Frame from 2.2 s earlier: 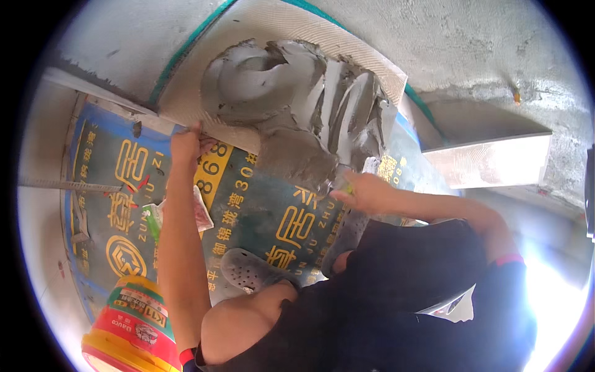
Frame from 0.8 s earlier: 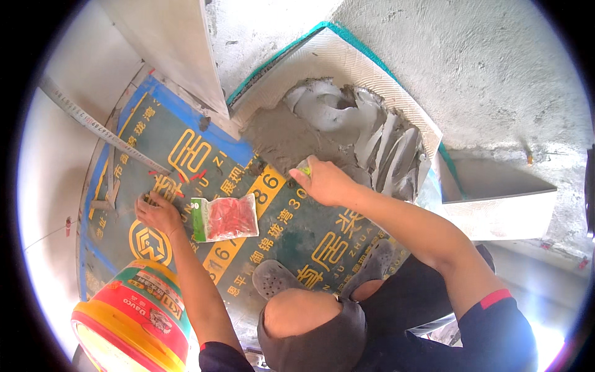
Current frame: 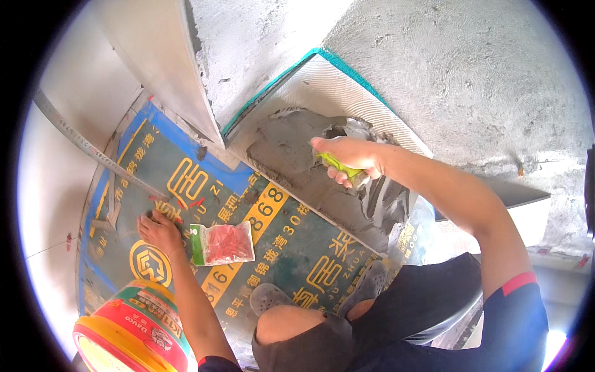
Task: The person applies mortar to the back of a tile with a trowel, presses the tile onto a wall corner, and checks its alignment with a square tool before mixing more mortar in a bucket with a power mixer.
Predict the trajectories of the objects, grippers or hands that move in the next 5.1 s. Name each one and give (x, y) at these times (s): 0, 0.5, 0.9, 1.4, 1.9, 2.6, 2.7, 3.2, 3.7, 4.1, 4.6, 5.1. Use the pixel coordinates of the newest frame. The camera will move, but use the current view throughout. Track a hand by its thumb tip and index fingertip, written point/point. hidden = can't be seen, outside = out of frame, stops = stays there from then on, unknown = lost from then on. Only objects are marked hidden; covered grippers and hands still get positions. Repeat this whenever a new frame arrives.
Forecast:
green-handled trowel: (305, 152) (316, 138) (333, 123) (365, 155) (375, 195) (363, 188) (353, 188) (337, 221) (281, 169) (292, 202) (278, 173) (379, 165)
right hand: (317, 139)/(324, 161) (328, 143)/(347, 153) (348, 130)/(364, 141) (380, 159)/(387, 166) (395, 194)/(391, 207) (381, 183)/(376, 207) (369, 181)/(370, 209) (359, 237)/(370, 224) (296, 177)/(317, 178) (311, 198)/(326, 211) (292, 193)/(308, 188) (408, 185)/(411, 168)

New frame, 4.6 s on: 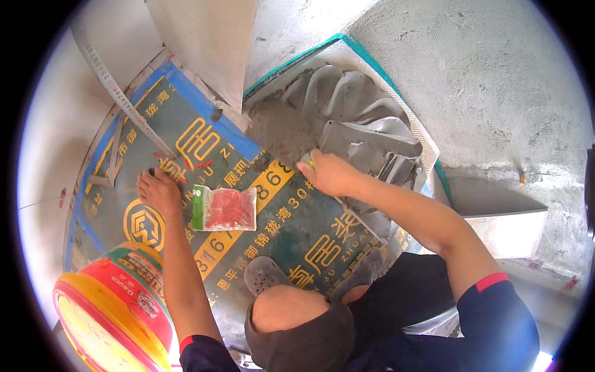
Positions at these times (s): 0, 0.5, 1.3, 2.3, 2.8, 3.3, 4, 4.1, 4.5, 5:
green-handled trowel: (291, 144) (388, 152) (363, 116) (339, 90) (340, 126) (378, 108) (393, 118) (381, 101) (356, 107) (365, 78)
right hand: (302, 165)/(318, 163) (414, 174)/(418, 159) (376, 114)/(385, 128) (355, 99)/(363, 106) (358, 130)/(361, 127) (391, 117)/(392, 111) (404, 127)/(394, 133) (395, 107)/(385, 114) (373, 118)/(370, 124) (376, 76)/(372, 91)

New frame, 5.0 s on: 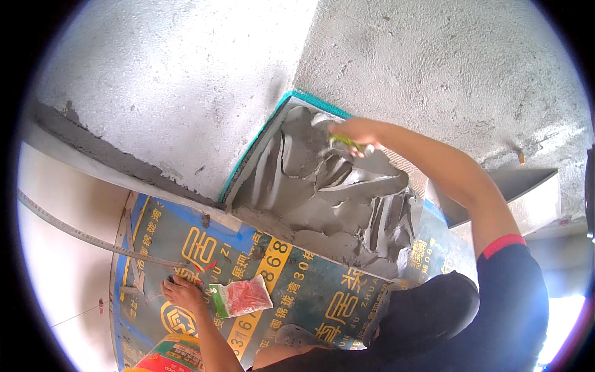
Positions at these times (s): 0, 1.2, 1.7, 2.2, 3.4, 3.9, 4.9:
green-handled trowel: (323, 137) (367, 142) (329, 110) (306, 123) (306, 130) (357, 184) (393, 232)
right hand: (332, 130)/(334, 146) (376, 138)/(385, 155) (340, 103)/(345, 117) (317, 117)/(321, 127) (309, 137)/(320, 129) (375, 189)/(378, 192) (417, 235)/(414, 224)

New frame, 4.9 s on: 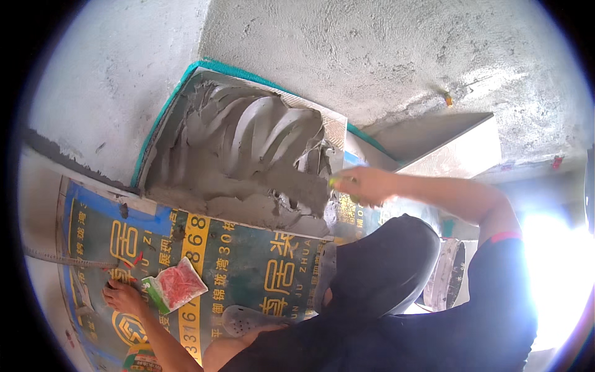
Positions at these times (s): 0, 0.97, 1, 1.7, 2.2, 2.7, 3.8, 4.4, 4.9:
green-handled trowel: (311, 186) (354, 152) (350, 160) (353, 153) (341, 189) (354, 206) (358, 136) (267, 109) (340, 144)
right hand: (338, 184)/(334, 175) (371, 157)/(371, 158) (370, 165)/(369, 167) (368, 165)/(365, 172) (364, 214)/(364, 218) (363, 236)/(370, 227) (375, 142)/(369, 154) (280, 137)/(285, 135) (352, 145)/(347, 155)

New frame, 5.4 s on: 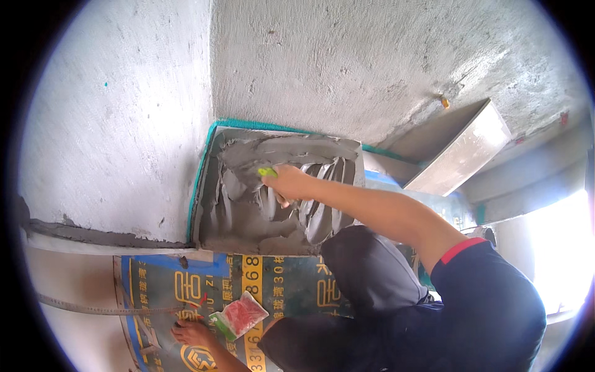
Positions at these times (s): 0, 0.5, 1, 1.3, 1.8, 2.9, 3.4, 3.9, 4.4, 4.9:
green-handled trowel: (253, 172) (338, 144) (379, 157) (374, 176) (380, 163) (283, 158) (251, 155) (329, 170) (291, 179) (325, 163)
right hand: (269, 178)/(275, 188) (344, 175)/(342, 170) (390, 162)/(387, 170) (383, 184)/(379, 189) (391, 169)/(386, 176) (293, 158)/(287, 171) (264, 173)/(270, 171) (331, 179)/(323, 194) (299, 191)/(306, 185) (327, 172)/(331, 185)

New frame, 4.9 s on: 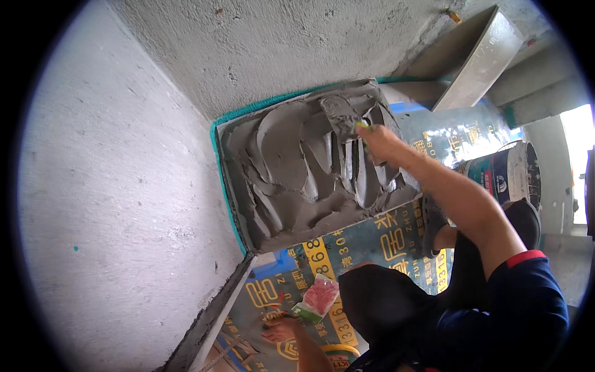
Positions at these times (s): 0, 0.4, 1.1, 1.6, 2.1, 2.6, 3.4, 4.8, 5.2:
green-handled trowel: (347, 122) (269, 121) (369, 93) (303, 123) (253, 147) (364, 139) (422, 155) (401, 99) (402, 150)
left hand: (265, 322)/(262, 332) (265, 321)/(262, 332) (266, 320)/(263, 331) (266, 321)/(263, 333) (265, 319)/(262, 330) (263, 320)/(262, 331) (257, 320)/(256, 327) (277, 327)/(266, 326) (289, 313)/(279, 317)
right hand: (353, 132)/(361, 142) (280, 160)/(286, 156) (367, 119)/(370, 116) (309, 130)/(309, 143) (271, 163)/(278, 160) (381, 164)/(383, 163) (450, 171)/(448, 158) (422, 122)/(420, 117) (427, 168)/(428, 163)

